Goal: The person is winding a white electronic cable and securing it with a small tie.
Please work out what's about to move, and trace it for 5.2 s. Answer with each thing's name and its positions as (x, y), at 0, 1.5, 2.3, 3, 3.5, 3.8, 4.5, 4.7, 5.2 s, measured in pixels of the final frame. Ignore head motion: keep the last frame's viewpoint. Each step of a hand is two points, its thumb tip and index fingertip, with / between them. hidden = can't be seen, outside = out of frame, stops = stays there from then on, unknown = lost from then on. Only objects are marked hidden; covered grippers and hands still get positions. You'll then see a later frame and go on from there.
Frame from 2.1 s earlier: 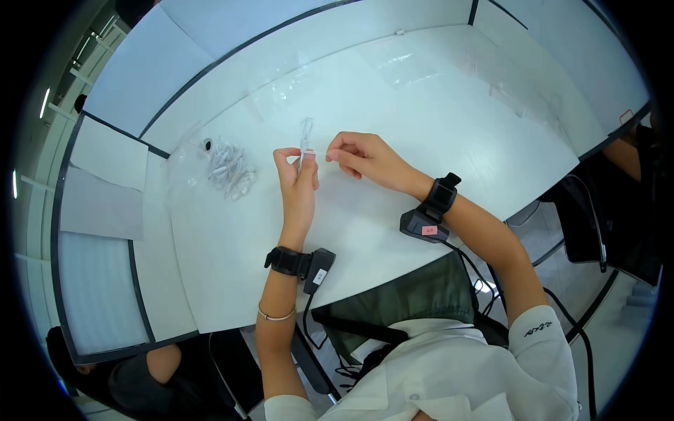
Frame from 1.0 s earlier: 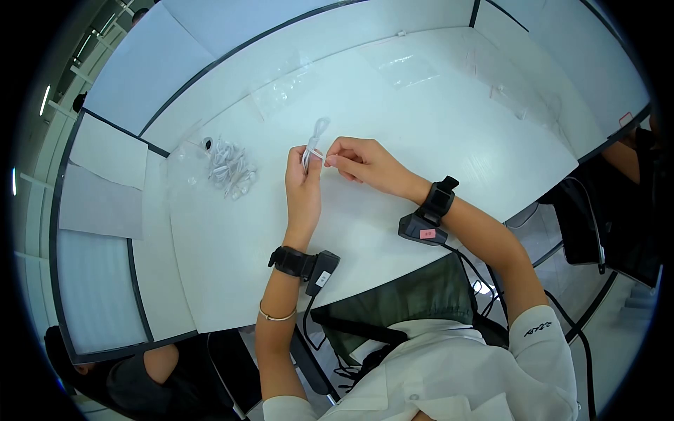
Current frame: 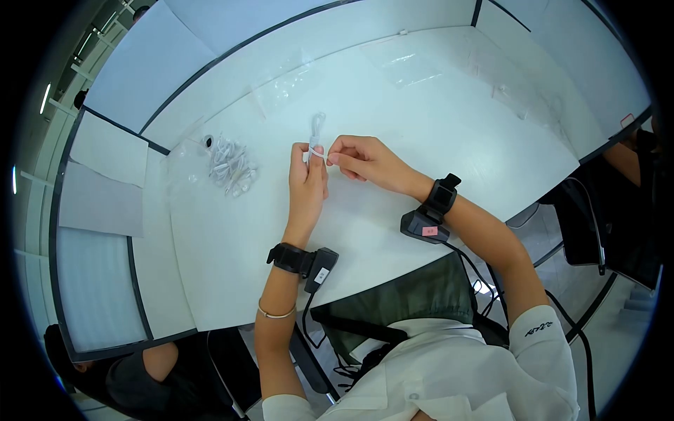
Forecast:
coiled white earphone cable: (314, 143) (359, 182) (347, 169) (305, 145) (322, 150) (324, 150) (319, 146) (318, 143) (329, 147)
left hand: (317, 145)/(320, 162) (366, 188)/(365, 188) (353, 175)/(353, 175) (310, 151)/(307, 155) (321, 154)/(318, 159) (322, 157)/(317, 157) (318, 148)/(320, 152) (317, 149)/(323, 151) (320, 152)/(328, 153)
right hand: (332, 159)/(334, 166) (346, 160)/(343, 167) (344, 148)/(342, 149) (347, 162)/(342, 165) (338, 164)/(333, 175) (339, 154)/(336, 165) (338, 156)/(341, 159) (342, 153)/(344, 156) (341, 153)/(341, 153)

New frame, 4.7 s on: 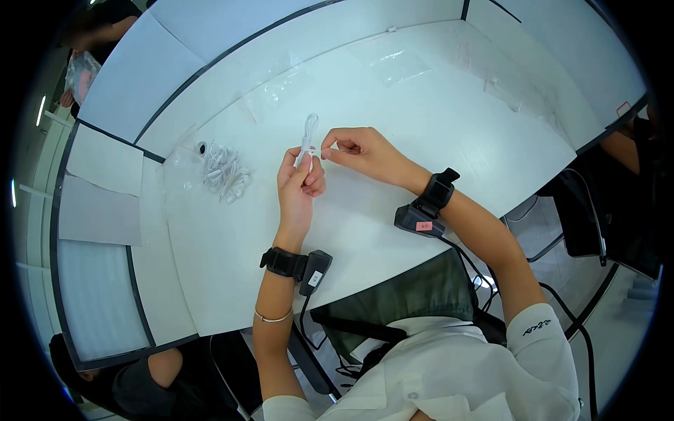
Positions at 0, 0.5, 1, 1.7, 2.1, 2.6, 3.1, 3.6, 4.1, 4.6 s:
coiled white earphone cable: (306, 145) (318, 149) (315, 151) (301, 153) (294, 149) (291, 148) (329, 168) (329, 180) (330, 171) (293, 152)
left hand: (306, 151)/(312, 153) (309, 155)/(318, 155) (319, 158)/(315, 152) (315, 154)/(300, 152) (299, 148)/(293, 158) (294, 147)/(294, 158) (330, 173)/(317, 177) (336, 187)/(334, 162) (335, 175)/(324, 178) (300, 150)/(293, 160)
right hand: (331, 154)/(333, 158) (330, 154)/(331, 154) (330, 158)/(335, 158) (328, 159)/(334, 174) (329, 166)/(333, 179) (328, 165)/(333, 178) (333, 167)/(333, 173) (328, 169)/(325, 170) (332, 146)/(329, 150) (330, 182)/(328, 194)

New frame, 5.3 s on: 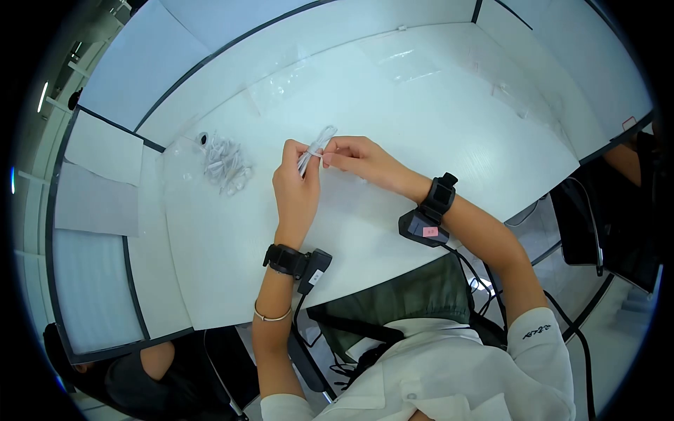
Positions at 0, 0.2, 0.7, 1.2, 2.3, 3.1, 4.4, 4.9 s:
left hand: (315, 153)/(309, 155) (318, 152)/(313, 152) (312, 150)/(315, 148) (309, 150)/(316, 151) (327, 153)/(327, 148) (316, 147)/(307, 164) (312, 143)/(321, 141) (312, 149)/(298, 147)
right hand: (327, 158)/(328, 167) (330, 158)/(330, 164) (330, 161)/(334, 165) (329, 156)/(332, 161) (333, 155)/(339, 158) (326, 163)/(332, 171) (330, 157)/(334, 161) (329, 161)/(335, 165)

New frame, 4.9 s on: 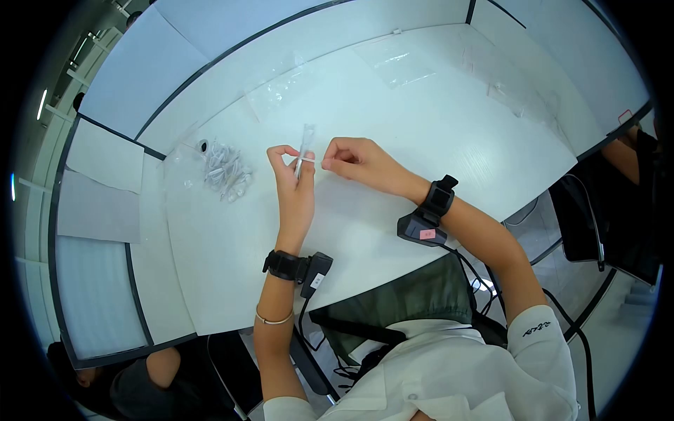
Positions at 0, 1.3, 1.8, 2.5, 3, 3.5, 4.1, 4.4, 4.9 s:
coiled white earphone cable: (303, 154) (313, 152) (330, 166) (326, 166) (320, 166) (326, 166) (318, 159) (311, 159) (318, 157)
left hand: (310, 154)/(296, 153) (310, 153)/(315, 150) (328, 169)/(331, 165) (328, 171)/(321, 170) (319, 167)/(317, 163) (333, 169)/(325, 164) (322, 158)/(314, 162) (316, 155)/(307, 161) (317, 160)/(314, 154)
right hand: (328, 166)/(333, 169) (328, 167)/(328, 175) (336, 163)/(329, 167) (331, 172)/(327, 167) (334, 170)/(326, 166) (337, 152)/(333, 149) (334, 172)/(333, 184) (328, 166)/(330, 195) (329, 159)/(329, 171)

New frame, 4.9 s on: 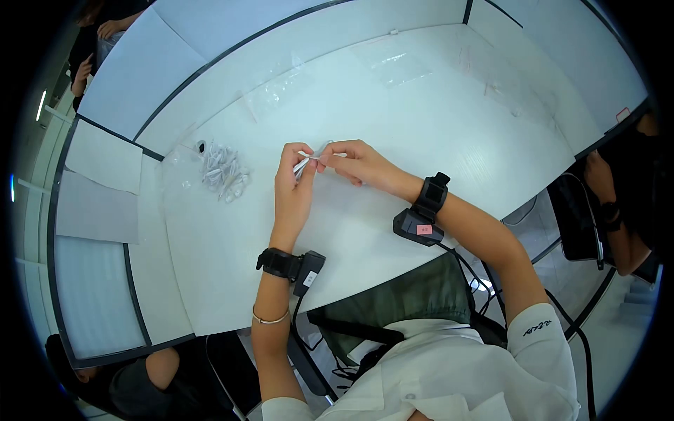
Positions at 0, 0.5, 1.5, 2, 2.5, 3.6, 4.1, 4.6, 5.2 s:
left hand: (313, 160)/(310, 154) (311, 158)/(311, 145) (301, 152)/(303, 158) (301, 152)/(308, 164) (306, 152)/(315, 159) (312, 154)/(318, 162) (321, 166)/(316, 151) (311, 156)/(304, 154) (310, 156)/(301, 155)
right hand: (325, 159)/(325, 171) (321, 159)/(330, 178) (321, 164)/(326, 170) (320, 159)/(319, 157) (325, 160)/(329, 161) (326, 162)/(330, 161) (324, 162)/(332, 163) (326, 160)/(330, 163) (322, 165)/(326, 171)

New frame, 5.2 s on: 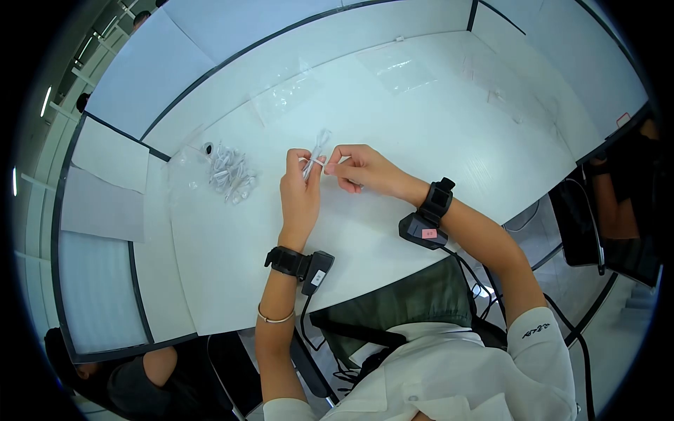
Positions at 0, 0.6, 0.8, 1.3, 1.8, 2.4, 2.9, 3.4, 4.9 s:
coiled white earphone cable: (314, 157) (310, 156) (313, 153) (329, 163) (343, 188) (333, 174) (328, 165) (324, 164) (333, 166)
left hand: (317, 160)/(308, 158) (314, 155)/(309, 164) (313, 153)/(314, 161) (326, 164)/(319, 173) (348, 192)/(343, 185) (342, 175)/(339, 176) (333, 166)/(333, 172) (321, 163)/(319, 170) (330, 167)/(332, 169)
right hand: (329, 168)/(333, 175) (328, 175)/(329, 182) (331, 167)/(328, 176) (335, 162)/(331, 166) (340, 180)/(336, 178) (338, 170)/(331, 165) (338, 169)/(328, 160) (336, 172)/(327, 152) (345, 169)/(340, 169)

